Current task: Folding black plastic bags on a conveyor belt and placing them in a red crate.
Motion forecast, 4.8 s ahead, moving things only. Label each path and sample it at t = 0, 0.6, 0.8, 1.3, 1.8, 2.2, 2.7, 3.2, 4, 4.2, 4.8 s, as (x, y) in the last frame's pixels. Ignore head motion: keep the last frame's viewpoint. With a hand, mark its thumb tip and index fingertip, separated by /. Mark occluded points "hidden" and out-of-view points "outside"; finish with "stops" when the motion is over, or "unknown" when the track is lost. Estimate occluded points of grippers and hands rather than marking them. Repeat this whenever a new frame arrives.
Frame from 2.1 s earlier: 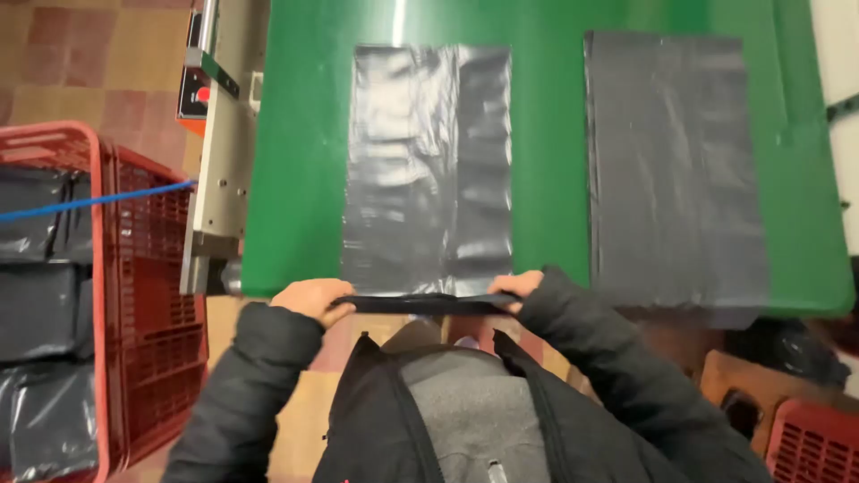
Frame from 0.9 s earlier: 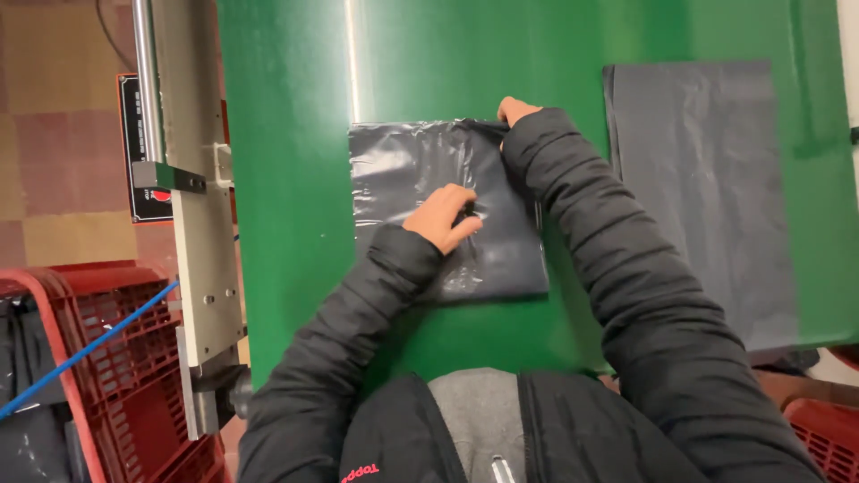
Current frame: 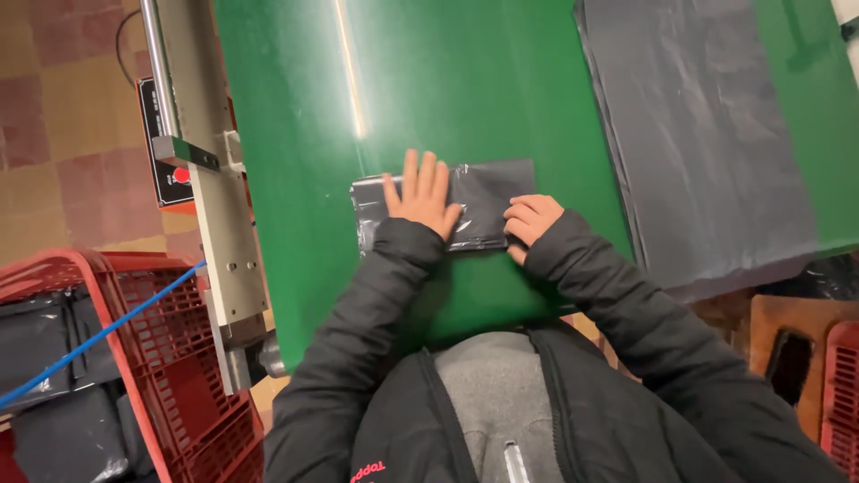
black plastic bag: (450, 208) (443, 195) (464, 210) (472, 220) (462, 264) stops
black plastic bag: (698, 141) (698, 141) (698, 141) (698, 141) (688, 203) (646, 224) (586, 211) (592, 194) (618, 208) (616, 209) (634, 231)
left hand: (453, 207)/(433, 165) (390, 259)/(383, 237) (434, 282)/(436, 277) (427, 206)/(409, 217) (615, 351)/(647, 340) (640, 358)/(647, 348) (504, 162)/(491, 156) (523, 144)/(496, 130) (560, 244)/(530, 204) (554, 258)/(554, 245) (591, 215)/(572, 215)
right hand: (516, 241)/(507, 229) (443, 248)/(443, 196) (452, 283)/(437, 270) (486, 235)/(491, 242) (625, 363)/(615, 354) (746, 321)/(756, 296) (634, 132)/(638, 118) (613, 136)/(626, 113) (664, 235)/(660, 228) (653, 237)/(649, 228) (650, 262)/(640, 248)

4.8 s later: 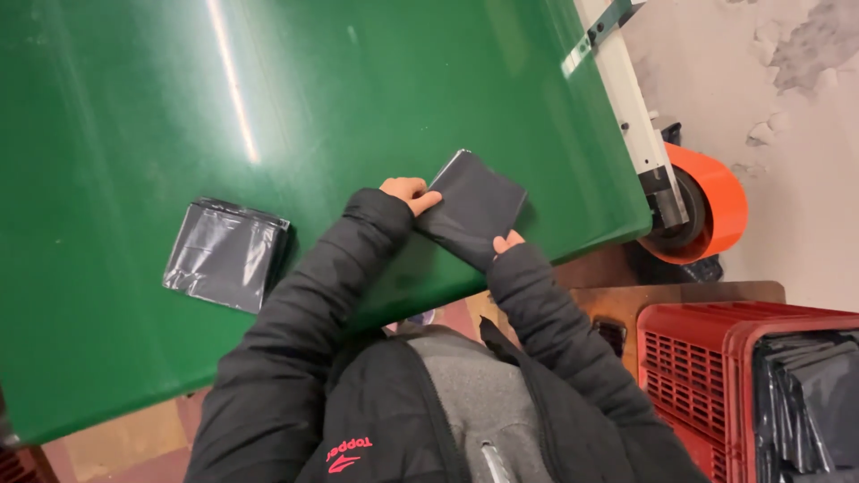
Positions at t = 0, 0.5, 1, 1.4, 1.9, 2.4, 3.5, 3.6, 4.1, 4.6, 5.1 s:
black plastic bag: (227, 255) (227, 255) (110, 283) hidden hidden hidden hidden hidden hidden hidden hidden
black plastic bag: (472, 209) (488, 213) (173, 242) (180, 247) outside outside outside outside hidden hidden hidden
black plastic bag: hidden hidden hidden hidden hidden hidden outside outside (79, 240) (98, 231) (175, 228)
left hand: (439, 196)/(424, 198) (456, 193)/(444, 187) (135, 240)/(117, 239) (158, 233)/(140, 225) outside outside outside (83, 468)/(39, 414) (204, 379)/(172, 331) (181, 366)/(163, 336) (120, 382)/(119, 363)
right hand: (499, 239)/(492, 227) (503, 244)/(505, 240) (216, 257)/(211, 213) (206, 255)/(209, 216) outside outside (165, 435)/(158, 401) (178, 422)/(171, 382) (228, 359)/(203, 309) (231, 334)/(214, 326) (340, 310)/(334, 296)

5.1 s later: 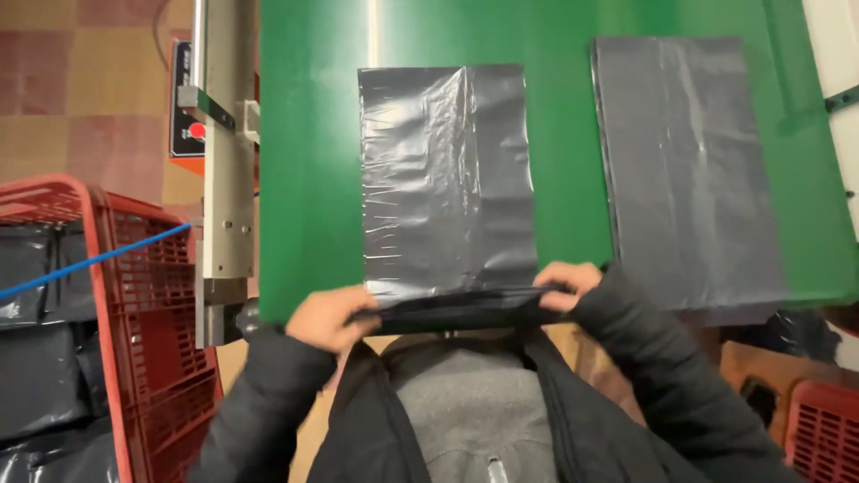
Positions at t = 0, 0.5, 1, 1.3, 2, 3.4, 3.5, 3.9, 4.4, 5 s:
black plastic bag: (448, 195) (473, 162) (473, 129) (457, 161) (462, 197) (563, 246) stops
black plastic bag: (687, 174) (687, 174) (687, 174) (687, 174) (687, 174) (772, 217) (764, 216) (778, 189) (765, 179) (806, 173)
left hand: (375, 323)/(378, 305) (408, 91)/(399, 82) (506, 143)/(503, 118) (372, 130)/(420, 131) (411, 249)/(407, 242) (745, 363)/(768, 352) (772, 372)/(791, 357) (703, 164)/(697, 170) (682, 128)/(661, 120) (651, 152)/(675, 157)
right hand: (543, 303)/(538, 287) (536, 98)/(541, 87) (522, 80)/(527, 68) (533, 141)/(527, 134) (489, 235)/(483, 222) outside/(849, 332) outside outside (805, 109)/(818, 79) outside

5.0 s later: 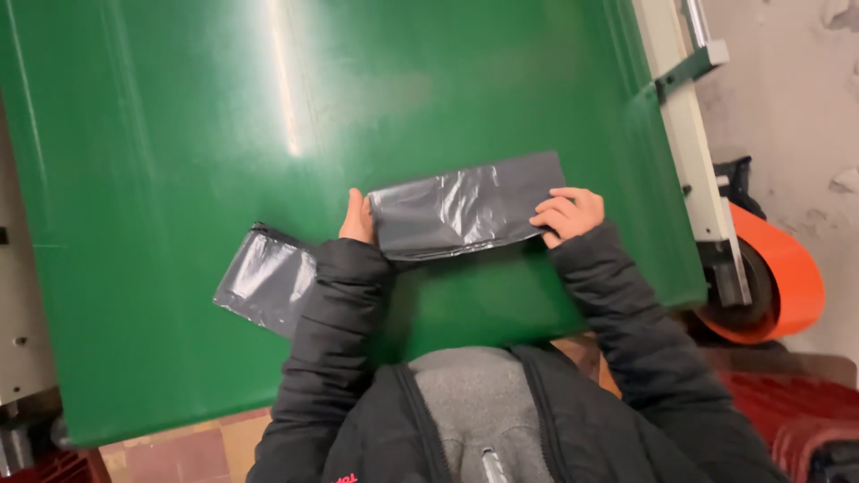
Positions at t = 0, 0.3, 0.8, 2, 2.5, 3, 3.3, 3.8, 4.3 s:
black plastic bag: (467, 205) (470, 206) (508, 256) (247, 301) (299, 313) outside outside outside outside
left hand: (350, 192)/(390, 188) (430, 270)/(412, 243) (480, 264)/(478, 281) (164, 345)/(139, 338) (181, 399)/(170, 382) outside outside outside outside
right hand: (545, 222)/(538, 219) (538, 237)/(531, 229) (508, 321)/(505, 305) (238, 350)/(235, 317) (243, 372)/(229, 329) outside outside outside outside

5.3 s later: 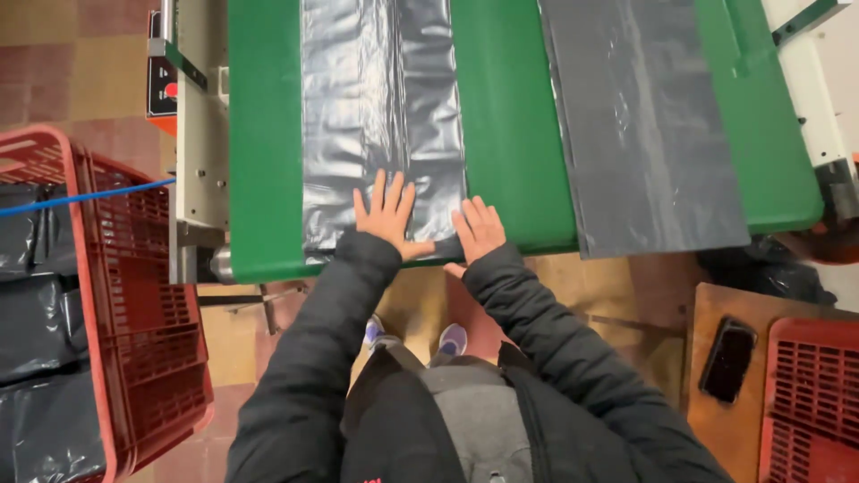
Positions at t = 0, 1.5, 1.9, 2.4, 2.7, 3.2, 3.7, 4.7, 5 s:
black plastic bag: (383, 121) (460, 182) (466, 168) (434, 203) (420, 203) (412, 219) (451, 235) (439, 286) (439, 286)
black plastic bag: (642, 121) (642, 121) (642, 121) (642, 121) (642, 121) (642, 121) (642, 121) outside outside
left hand: (432, 246)/(407, 181) (400, 104)/(387, 100) (470, 164)/(459, 128) (314, 172)/(363, 170) (407, 194)/(382, 157) (375, 278)/(368, 243) (409, 222)/(410, 233) (665, 386)/(686, 381) (717, 404)/(720, 394)
right hand: (446, 267)/(456, 211) (515, 119)/(539, 111) (516, 102)/(524, 84) (504, 229)/(496, 220) (441, 221)/(446, 195) (445, 238)/(459, 189) (474, 257)/(469, 242) (735, 387)/(745, 360) outside

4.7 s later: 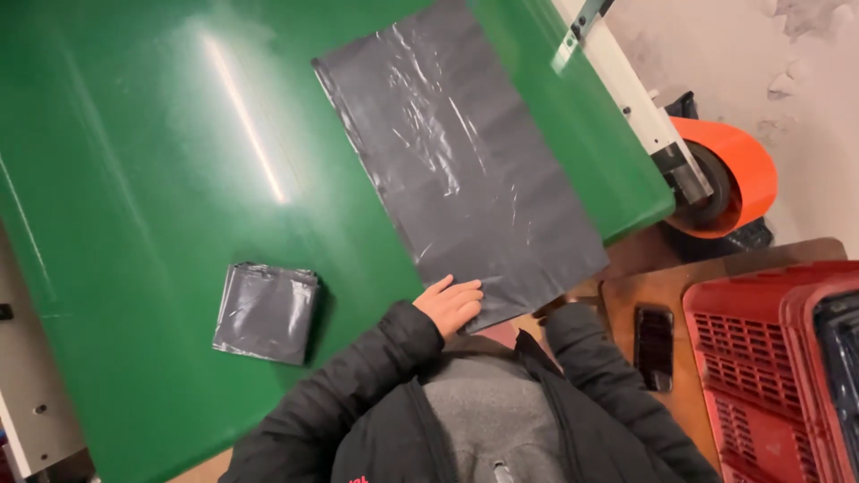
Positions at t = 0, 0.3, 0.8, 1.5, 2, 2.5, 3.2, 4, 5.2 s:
black plastic bag: (459, 168) (477, 175) (443, 176) (419, 152) (434, 176) (455, 206) (508, 225) (162, 389) outside
left hand: (463, 320)/(474, 308) (480, 316)/(482, 306) (353, 144)/(361, 154) (373, 141)/(395, 146) (351, 173)/(359, 171) (439, 267)/(433, 266) (480, 210)/(461, 202) (151, 357)/(131, 355) outside
right hand: (516, 296)/(517, 270) (593, 263)/(598, 236) (494, 115)/(497, 93) (453, 90)/(456, 81) (501, 192)/(493, 186) (461, 264)/(443, 252) (530, 253)/(526, 241) (214, 363)/(219, 329) outside

